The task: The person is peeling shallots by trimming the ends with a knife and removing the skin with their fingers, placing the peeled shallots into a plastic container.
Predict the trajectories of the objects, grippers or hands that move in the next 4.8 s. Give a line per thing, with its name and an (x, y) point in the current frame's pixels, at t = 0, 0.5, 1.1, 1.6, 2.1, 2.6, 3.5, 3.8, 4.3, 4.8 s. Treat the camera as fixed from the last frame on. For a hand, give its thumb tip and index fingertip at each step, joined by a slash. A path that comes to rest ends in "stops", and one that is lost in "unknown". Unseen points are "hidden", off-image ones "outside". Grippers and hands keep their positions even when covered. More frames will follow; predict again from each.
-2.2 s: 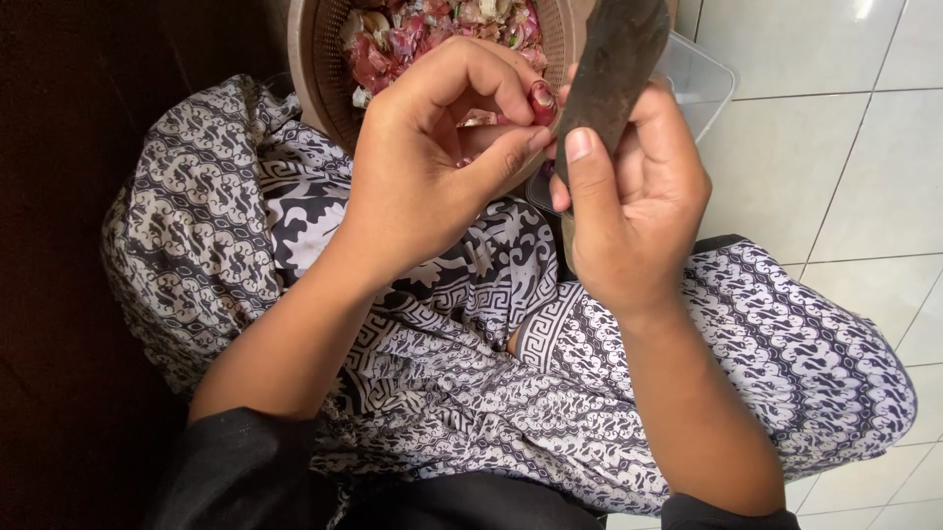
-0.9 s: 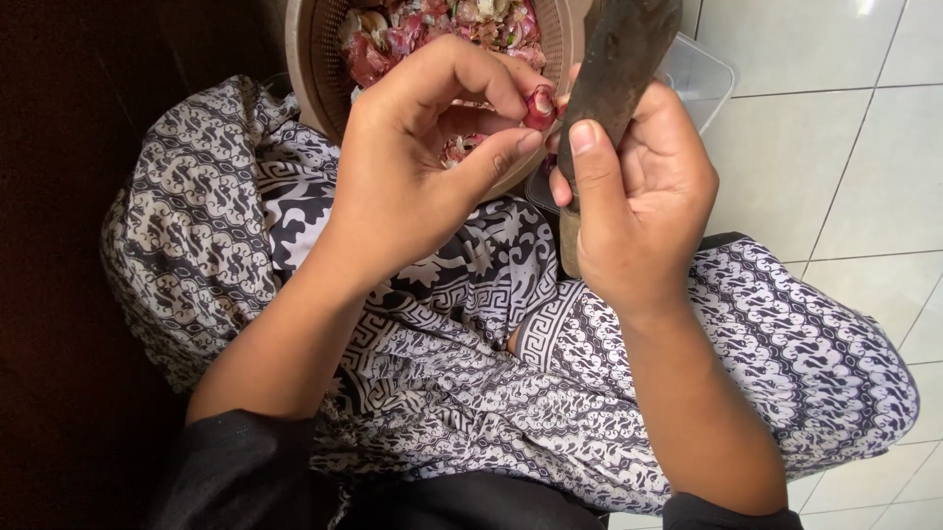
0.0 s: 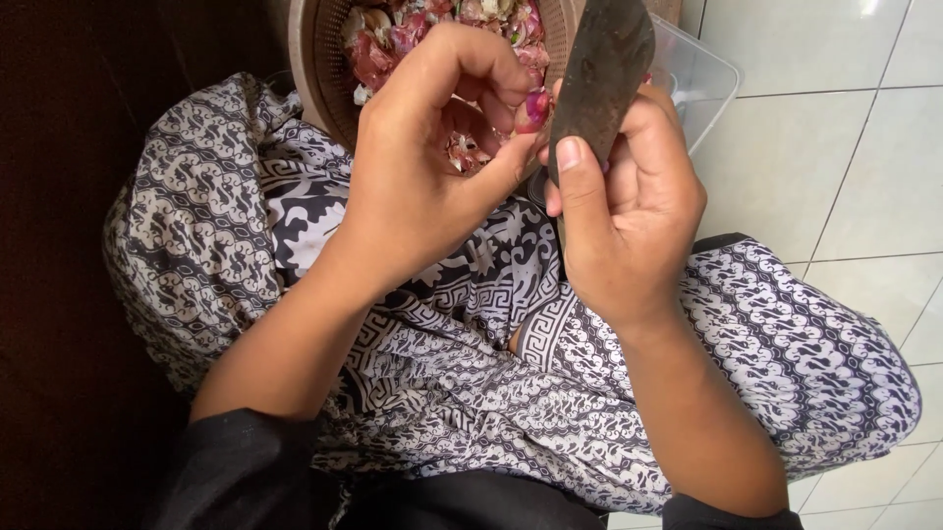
wide-bladed knife with wooden handle: (592, 103) (595, 103) (584, 113) (569, 116) (588, 110) (614, 109) (620, 112) (628, 113) (618, 111) (608, 110)
small purple shallot: (533, 110) (533, 119) (531, 143) (528, 148) (536, 147) (542, 140) (542, 125) (541, 123) (543, 125) (548, 129)
left hand: (530, 124)/(515, 97) (547, 138)/(532, 107) (566, 166)/(514, 138) (564, 168)/(490, 161) (560, 177)/(514, 150) (557, 179)/(542, 119) (547, 152)/(543, 74) (545, 150)/(542, 86) (545, 143)/(540, 105) (538, 140)/(533, 97)
right hand: (567, 136)/(565, 129) (570, 138)/(572, 135) (564, 149)/(568, 157) (562, 145)/(560, 163) (570, 145)/(568, 154) (584, 141)/(581, 111) (591, 143)/(589, 110) (601, 141)/(599, 108) (587, 146)/(589, 108) (574, 141)/(578, 115)

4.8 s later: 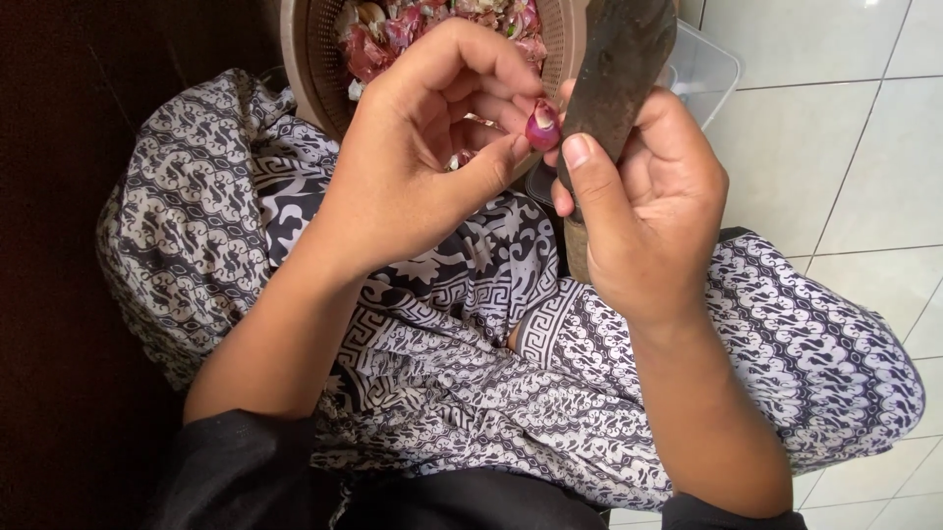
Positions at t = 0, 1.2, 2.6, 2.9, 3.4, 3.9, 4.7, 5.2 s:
wide-bladed knife with wooden handle: (604, 105) (616, 107) (631, 104) (628, 105) (634, 104) (634, 101) (608, 108) (613, 108)
small purple shallot: (542, 125) (546, 117) (531, 101) (528, 98) (531, 89) (523, 82) (535, 109) (530, 110)
left hand: (532, 136)/(526, 92) (541, 148)/(518, 87) (517, 113)/(508, 78) (539, 135)/(503, 78) (531, 125)/(497, 73) (524, 110)/(531, 46) (545, 131)/(545, 80) (526, 121)/(536, 83)
right hand: (569, 137)/(574, 110) (584, 140)/(591, 106) (597, 131)/(611, 97) (594, 135)/(604, 98) (601, 131)/(613, 94) (599, 129)/(617, 90) (575, 142)/(580, 97) (578, 142)/(584, 99)

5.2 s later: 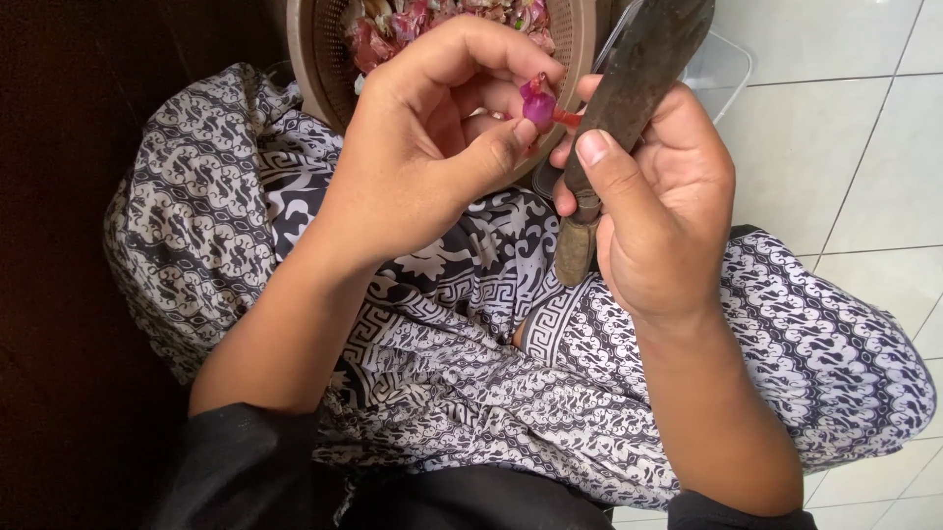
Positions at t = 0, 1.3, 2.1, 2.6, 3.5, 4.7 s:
wide-bladed knife with wooden handle: (622, 103) (641, 103) (616, 109) (616, 113) (617, 115) (630, 106)
small purple shallot: (538, 105) (525, 93) (543, 108) (536, 109) (532, 111) (522, 92)
left hand: (534, 117)/(544, 77) (532, 104)/(520, 39) (548, 129)/(528, 64) (530, 114)/(522, 60) (525, 105)/(524, 56) (523, 99)/(515, 39)
right hand: (586, 137)/(593, 94) (602, 140)/(617, 75) (574, 144)/(578, 98) (573, 147)/(577, 105) (572, 149)/(576, 107) (592, 131)/(604, 91)

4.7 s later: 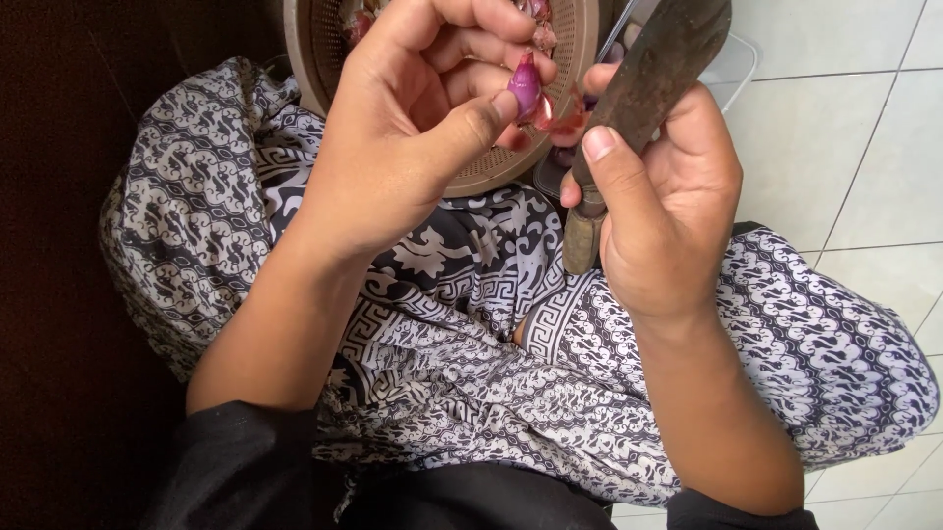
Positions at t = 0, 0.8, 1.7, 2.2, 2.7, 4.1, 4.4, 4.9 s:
wide-bladed knife with wooden handle: (635, 102) (618, 101) (623, 105) (636, 102) (642, 103) (615, 102) (626, 99) (641, 94)
small purple shallot: (525, 87) (546, 110) (535, 103) (529, 102) (531, 100) (540, 100) (541, 105) (534, 94)
left hand: (526, 94)/(518, 33) (555, 127)/(535, 58) (547, 130)/(526, 56) (529, 118)/(524, 43) (529, 113)/(515, 32) (549, 115)/(527, 64) (537, 110)/(522, 46) (531, 106)/(514, 34)
right hand: (596, 128)/(609, 86) (578, 131)/(588, 92) (582, 132)/(594, 90) (592, 131)/(608, 81) (601, 126)/(616, 76) (572, 133)/(590, 100) (580, 130)/(604, 105) (594, 123)/(617, 89)

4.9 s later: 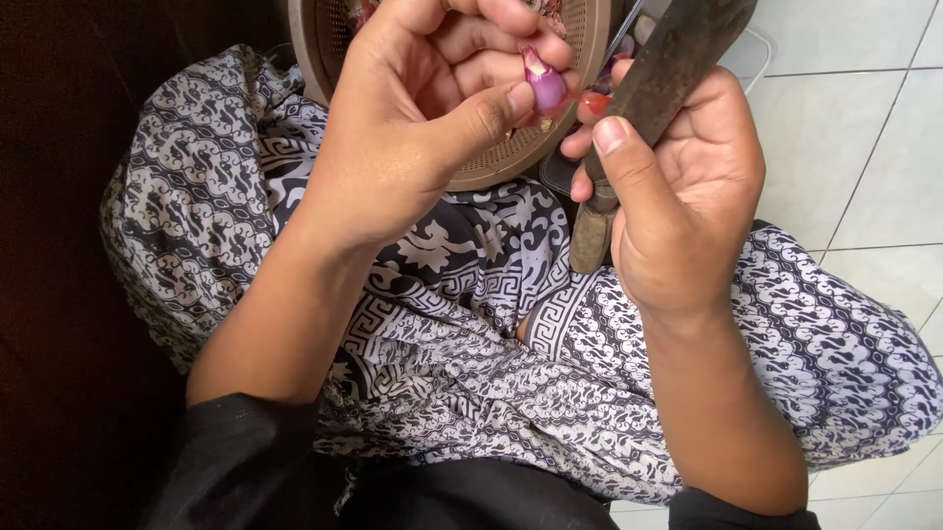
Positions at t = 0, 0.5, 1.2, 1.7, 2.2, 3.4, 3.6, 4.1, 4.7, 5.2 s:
wide-bladed knife with wooden handle: (654, 88) (627, 98) (647, 93) (648, 93) (649, 91) (630, 101) (632, 101) (622, 104) (629, 104) (645, 101)
left hand: (541, 99)/(526, 24) (545, 104)/(540, 47) (549, 113)/(531, 35) (534, 106)/(517, 35) (535, 97)/(508, 37) (554, 128)/(529, 50) (548, 118)/(528, 48) (542, 111)/(526, 41) (544, 106)/(527, 36) (540, 101)/(527, 40)
right hand: (605, 118)/(630, 83) (582, 132)/(604, 82) (595, 125)/(621, 89) (601, 121)/(626, 84) (599, 119)/(623, 83) (579, 131)/(606, 101) (579, 128)/(605, 98) (570, 143)/(590, 97) (577, 132)/(595, 92) (587, 128)/(607, 92)

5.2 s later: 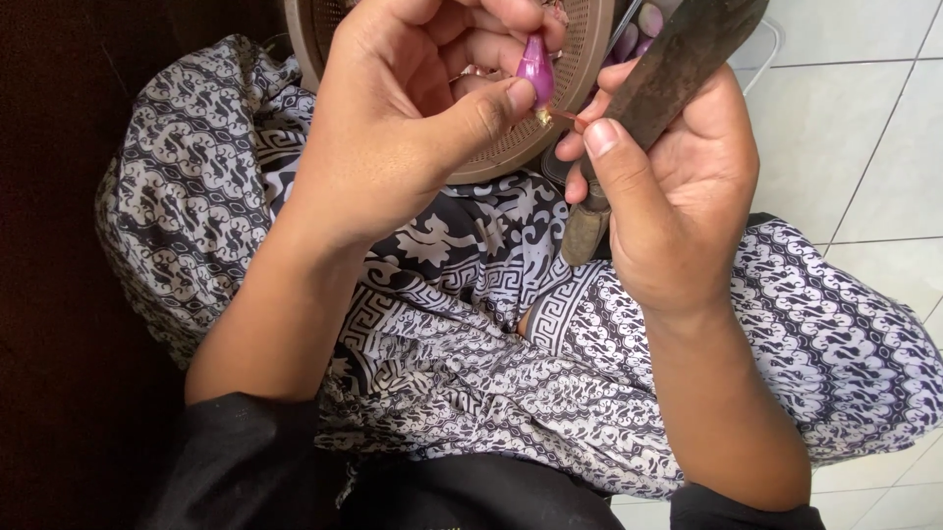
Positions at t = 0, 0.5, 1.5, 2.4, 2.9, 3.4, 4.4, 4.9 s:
wide-bladed knife with wooden handle: (653, 91) (661, 89) (619, 93) (642, 90) (662, 94) (658, 94) (665, 103) (667, 92)
small purple shallot: (535, 72) (529, 70) (549, 93) (564, 112) (578, 121) (579, 134) (597, 120) (596, 124)
left hand: (544, 91)/(531, 28) (532, 80)/(523, 20) (555, 108)/(539, 36) (584, 121)/(570, 97) (592, 126)/(568, 110) (598, 128)/(585, 131) (600, 128)/(581, 128) (591, 128)/(572, 116)
right hand: (593, 119)/(613, 82) (606, 111)/(627, 79) (594, 124)/(607, 25) (609, 116)/(612, 60) (620, 136)/(642, 79) (619, 145)/(651, 91) (630, 143)/(656, 97) (623, 123)/(641, 69)

